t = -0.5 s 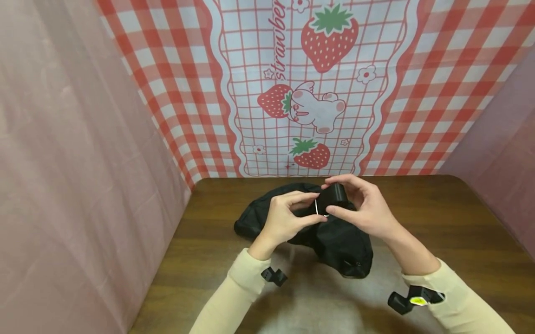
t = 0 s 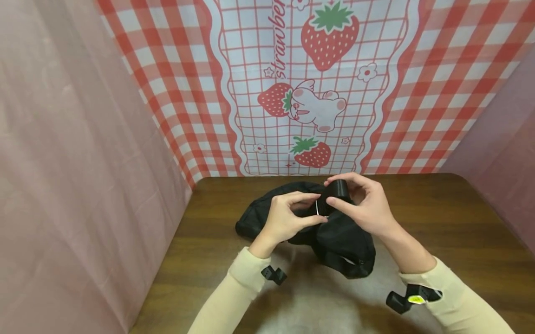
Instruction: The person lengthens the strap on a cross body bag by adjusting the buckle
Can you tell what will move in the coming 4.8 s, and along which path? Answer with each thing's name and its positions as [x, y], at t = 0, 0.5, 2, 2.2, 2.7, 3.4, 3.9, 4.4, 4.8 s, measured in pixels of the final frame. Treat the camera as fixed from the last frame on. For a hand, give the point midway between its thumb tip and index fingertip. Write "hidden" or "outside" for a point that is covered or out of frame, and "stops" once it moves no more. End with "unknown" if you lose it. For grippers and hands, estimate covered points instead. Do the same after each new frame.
left hand: [327, 206] [317, 197] [310, 197] [310, 198] [314, 200] [316, 201] [313, 202] [322, 203] [318, 202]
right hand: [332, 190] [319, 218] [334, 206] [336, 209] [327, 206] [331, 211] [338, 215] [320, 214] [323, 214]

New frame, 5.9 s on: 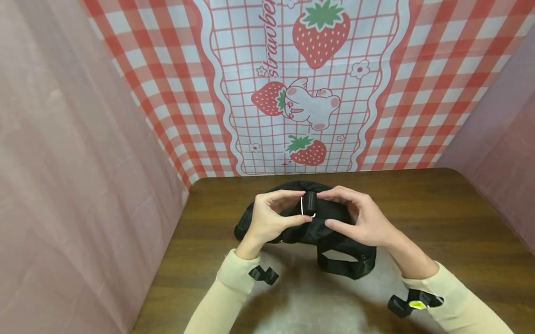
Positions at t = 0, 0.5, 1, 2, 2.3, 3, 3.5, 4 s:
left hand: [311, 205] [303, 203] [309, 207] [311, 208] [323, 212] [320, 209] [318, 206] [313, 201]
right hand: [325, 210] [332, 208] [336, 208] [338, 209] [323, 207] [327, 205] [323, 204] [318, 200]

